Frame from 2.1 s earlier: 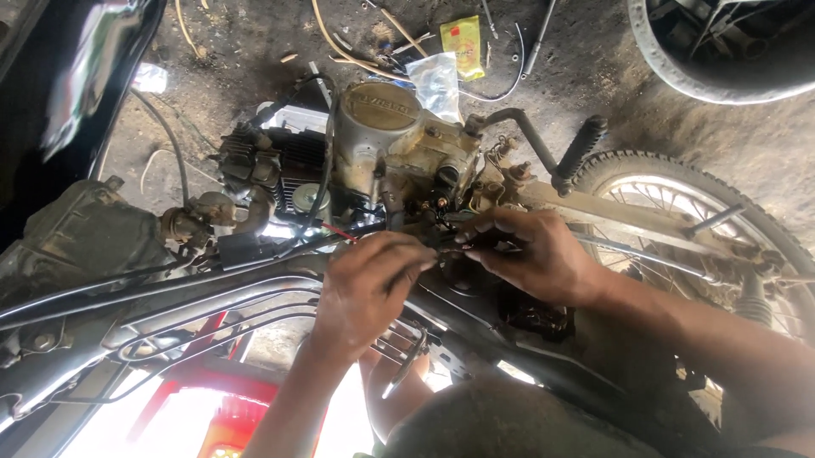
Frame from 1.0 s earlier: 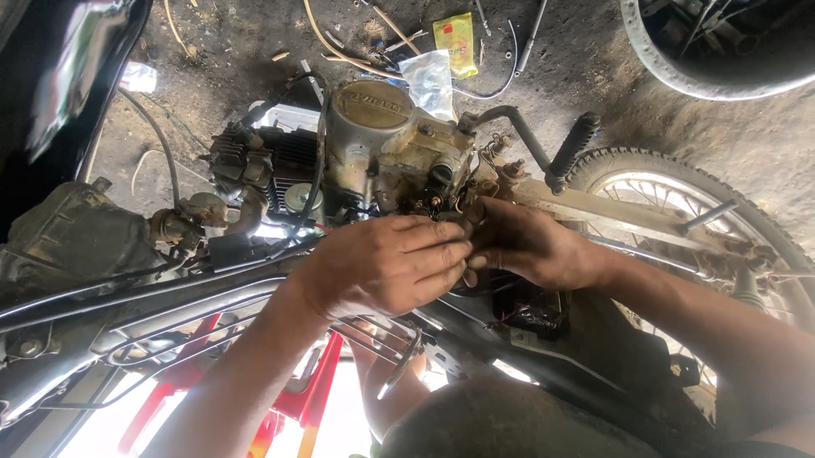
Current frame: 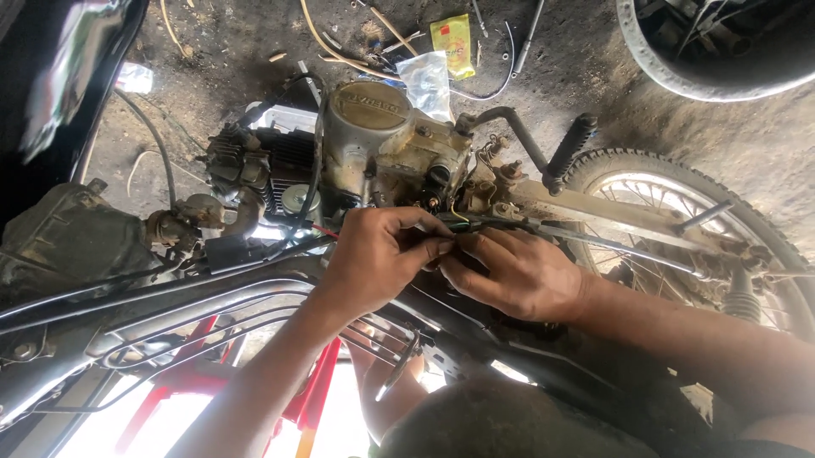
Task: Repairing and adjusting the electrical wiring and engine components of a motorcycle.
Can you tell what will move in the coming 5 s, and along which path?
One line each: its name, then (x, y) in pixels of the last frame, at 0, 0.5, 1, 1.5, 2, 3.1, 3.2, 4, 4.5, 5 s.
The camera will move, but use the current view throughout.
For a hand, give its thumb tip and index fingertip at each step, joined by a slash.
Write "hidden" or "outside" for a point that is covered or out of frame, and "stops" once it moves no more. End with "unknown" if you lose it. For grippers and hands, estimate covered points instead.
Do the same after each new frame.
thin wire with stripped copper end: (452, 242) (446, 239) (454, 240) (454, 239) (456, 240) (467, 247) (469, 246) (458, 240) (461, 237) (456, 242)
left hand: (444, 248)/(447, 240) (438, 242)/(436, 232) (437, 263)/(441, 262) (436, 258)/(446, 256) (434, 256)/(435, 256) (474, 281)/(471, 280) (478, 282)/(475, 282) (442, 249)/(445, 251) (442, 250)/(451, 251) (452, 252)/(448, 247)
right hand: (455, 269)/(447, 266) (461, 264)/(451, 264) (455, 243)/(463, 232) (457, 237)/(460, 229) (465, 233)/(467, 228) (470, 230)/(481, 229) (465, 227)/(476, 225) (457, 246)/(460, 226) (460, 240)/(463, 220) (466, 242)/(459, 231)

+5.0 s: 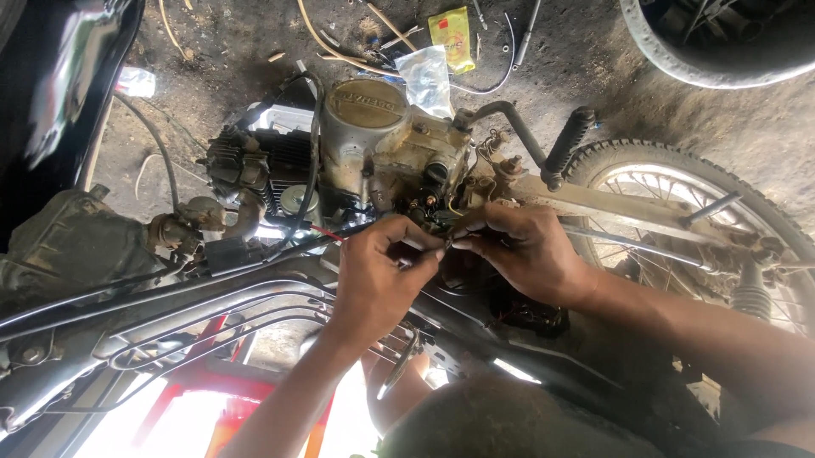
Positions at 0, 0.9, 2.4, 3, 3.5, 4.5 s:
thin wire with stripped copper end: (448, 243) (455, 232) (463, 227) (462, 230) (462, 232) (461, 240)
left hand: (444, 253)/(440, 247) (437, 235)/(448, 222) (450, 235)/(456, 237) (452, 233)/(452, 223) (431, 246)/(450, 246) (446, 236)/(432, 235)
right hand: (459, 243)/(451, 232) (465, 232)/(459, 222) (467, 219)/(460, 209) (456, 239)/(458, 217) (455, 245)/(458, 229) (453, 251)/(460, 235)

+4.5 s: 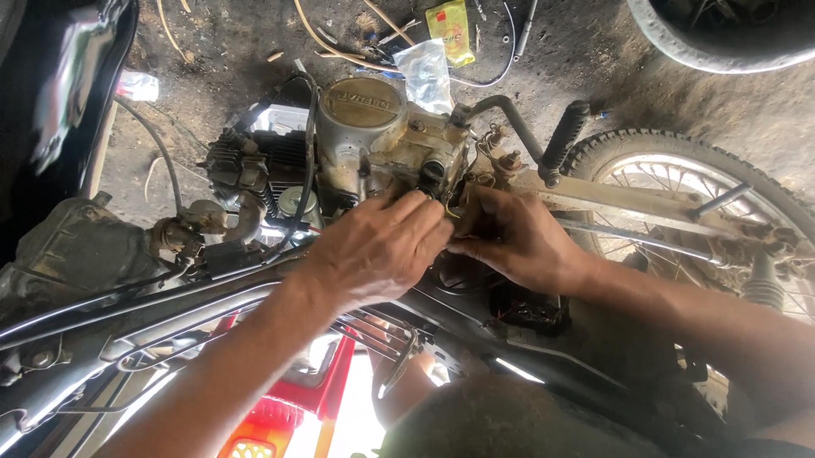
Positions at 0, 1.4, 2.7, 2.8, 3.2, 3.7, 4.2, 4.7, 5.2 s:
thin wire with stripped copper end: (455, 238) (454, 245) (446, 249) (457, 250) (456, 249) (441, 248) (446, 239) (447, 247) (447, 255)
left hand: (438, 234)/(425, 233) (441, 247)/(440, 239) (435, 250)/(438, 213) (430, 254)/(440, 241) (440, 253)/(441, 248) (431, 248)/(428, 249) (429, 241)/(430, 246) (433, 251)/(451, 260) (439, 270)/(449, 233)
right hand: (447, 249)/(453, 233) (458, 255)/(462, 245) (450, 258)/(454, 251) (454, 256)/(459, 250) (451, 254)/(454, 245) (437, 268)/(435, 241) (446, 252)/(444, 234) (453, 255)/(457, 258) (434, 266)/(439, 260)

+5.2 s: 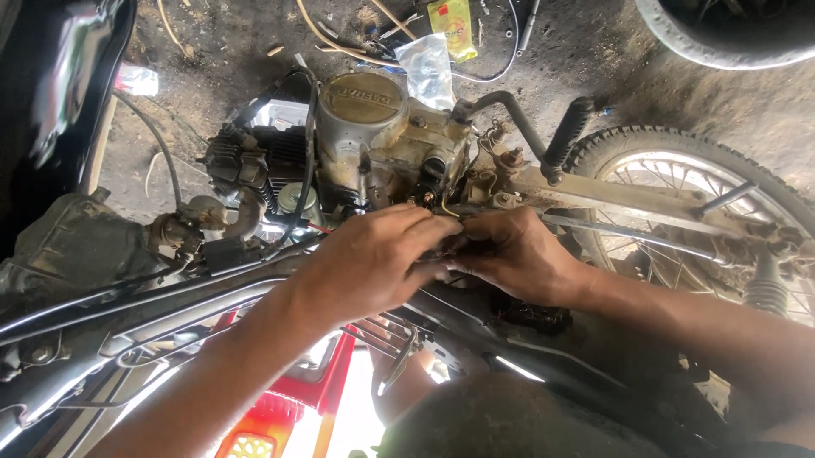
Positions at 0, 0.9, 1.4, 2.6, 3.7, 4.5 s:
thin wire with stripped copper end: (450, 254) (450, 259) (437, 264) (441, 258) (436, 252) (424, 257)
left hand: (441, 270)/(451, 232) (441, 269)/(409, 260) (429, 269)/(430, 271) (439, 263)/(432, 262) (439, 262)/(427, 249) (387, 195)/(399, 174)
right hand: (436, 266)/(441, 259) (452, 261)/(449, 259) (447, 263)/(440, 264) (447, 259)/(451, 261) (445, 259)/(439, 249) (437, 254)/(428, 248)

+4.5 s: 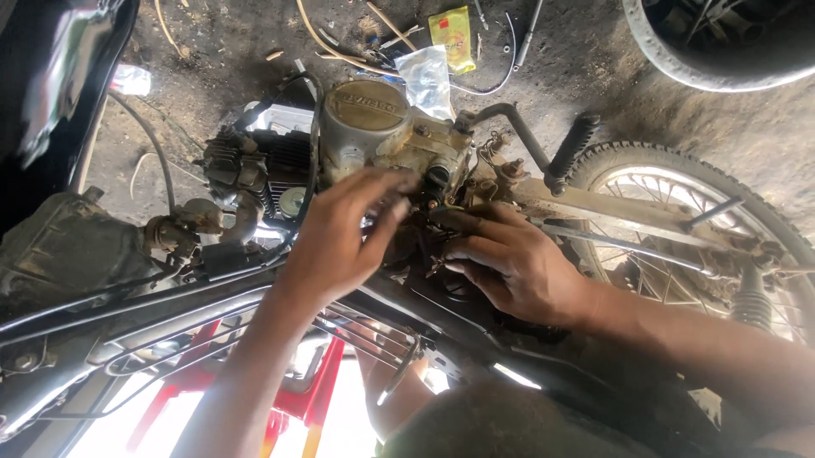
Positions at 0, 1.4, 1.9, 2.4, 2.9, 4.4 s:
thin wire with stripped copper end: (437, 265) (448, 239) (447, 239) (439, 245) (435, 250) (439, 256)
black starter relay with copper terminals: (424, 210) (416, 235) (421, 237) (418, 239) (420, 230) (432, 243)
left hand: (402, 202)/(413, 182) (420, 256)/(422, 212) (425, 266)/(428, 199) (431, 261)/(421, 206) (416, 259)/(414, 248) (427, 241)/(419, 241)
right hand: (449, 261)/(441, 255) (457, 249)/(455, 237) (446, 246)/(449, 235) (441, 251)/(445, 241) (444, 258)/(447, 256) (433, 264)/(438, 229)

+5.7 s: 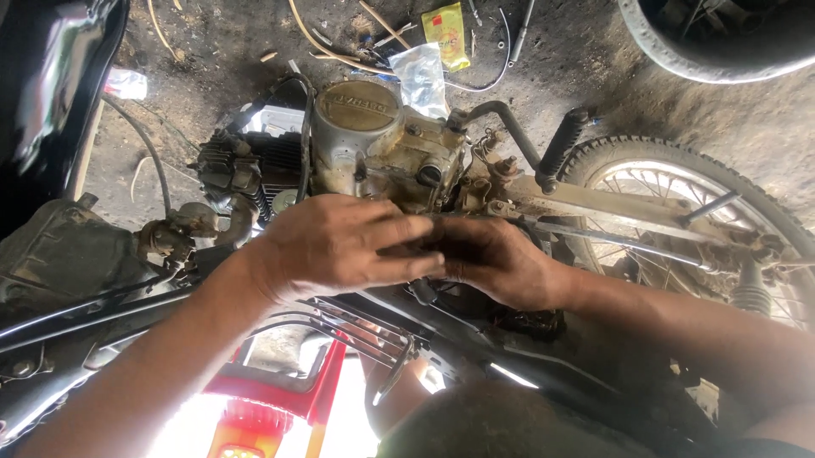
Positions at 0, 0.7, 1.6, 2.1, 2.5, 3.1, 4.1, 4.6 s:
left hand: (404, 249)/(437, 268) (390, 259)/(402, 258) (406, 250)/(408, 253) (392, 266)/(390, 271) (397, 245)/(390, 288) (410, 259)/(399, 267) (410, 275)/(402, 280) (423, 261)/(412, 229)
right hand: (430, 271)/(413, 256) (429, 281)/(412, 252) (432, 276)/(424, 248) (429, 281)/(423, 261) (429, 282)/(421, 240) (435, 276)/(425, 238) (432, 281)/(422, 235) (430, 281)/(422, 230)

